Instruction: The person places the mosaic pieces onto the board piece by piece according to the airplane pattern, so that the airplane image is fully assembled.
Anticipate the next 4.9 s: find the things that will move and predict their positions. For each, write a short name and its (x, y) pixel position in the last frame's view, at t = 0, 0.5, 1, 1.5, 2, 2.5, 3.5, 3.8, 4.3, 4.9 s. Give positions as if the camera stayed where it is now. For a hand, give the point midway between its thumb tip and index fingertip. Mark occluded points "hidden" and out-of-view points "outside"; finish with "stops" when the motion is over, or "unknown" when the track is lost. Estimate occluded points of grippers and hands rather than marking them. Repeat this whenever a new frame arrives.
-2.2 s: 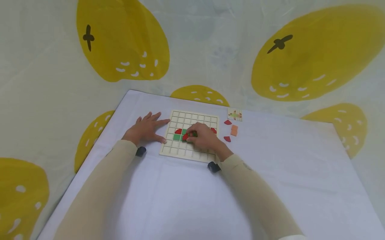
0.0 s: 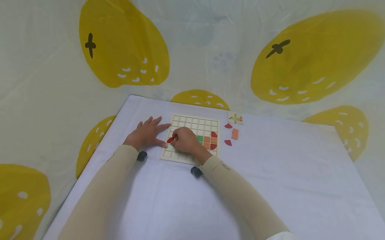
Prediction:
orange square mosaic piece: (235, 137) (235, 137) (235, 137) (235, 137) (235, 136) (234, 138) (222, 135) (215, 134) (208, 133) (200, 132)
right hand: (175, 141) (175, 141) (207, 136) (241, 137) (240, 138) (239, 138) (226, 135) (222, 135) (213, 134) (205, 133)

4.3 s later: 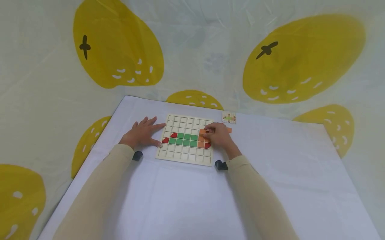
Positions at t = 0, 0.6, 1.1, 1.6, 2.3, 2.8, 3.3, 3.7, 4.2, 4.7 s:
orange square mosaic piece: (202, 132) (195, 131) (192, 132) (191, 132) stops
right hand: (207, 133) (199, 132) (196, 132) (195, 132) (193, 132) (193, 132) (192, 132) (197, 132) (223, 138) (224, 142)

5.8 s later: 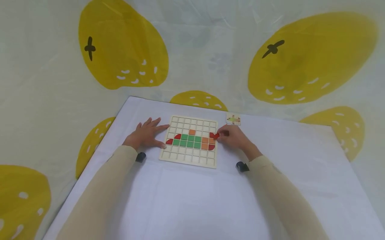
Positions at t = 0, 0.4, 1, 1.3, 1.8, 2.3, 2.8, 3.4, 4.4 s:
red quarter-circle mosaic piece: (217, 136) (210, 133) (202, 131) (200, 130) (196, 128) (195, 127) stops
right hand: (221, 137) (214, 134) (206, 132) (203, 130) (200, 130) (198, 129) (197, 128) (196, 127) (201, 126)

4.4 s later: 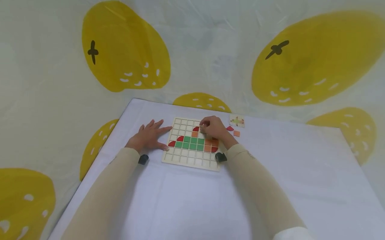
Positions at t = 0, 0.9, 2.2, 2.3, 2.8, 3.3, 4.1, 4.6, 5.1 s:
orange square mosaic piece: (236, 133) (236, 133) (227, 138) (226, 140) (221, 143) (216, 146) (209, 149) (205, 151) (201, 152)
right hand: (204, 128) (244, 134) (233, 139) (232, 140) (225, 145) (221, 147) (214, 152) (210, 152) (205, 153)

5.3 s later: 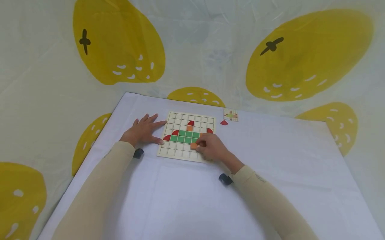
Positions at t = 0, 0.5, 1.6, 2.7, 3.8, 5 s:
red quarter-circle mosaic piece: (224, 123) (224, 123) (224, 123) (223, 124) (218, 130) (207, 144)
right hand: (198, 147) (194, 148) (192, 148) (228, 124) (223, 133) (210, 147)

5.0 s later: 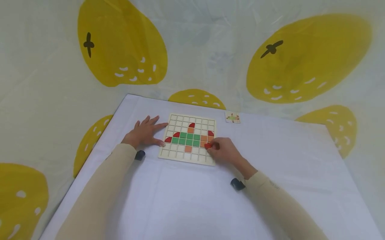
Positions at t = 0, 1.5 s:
red quarter-circle mosaic piece: (208, 145) (188, 156)
right hand: (211, 149) (193, 158)

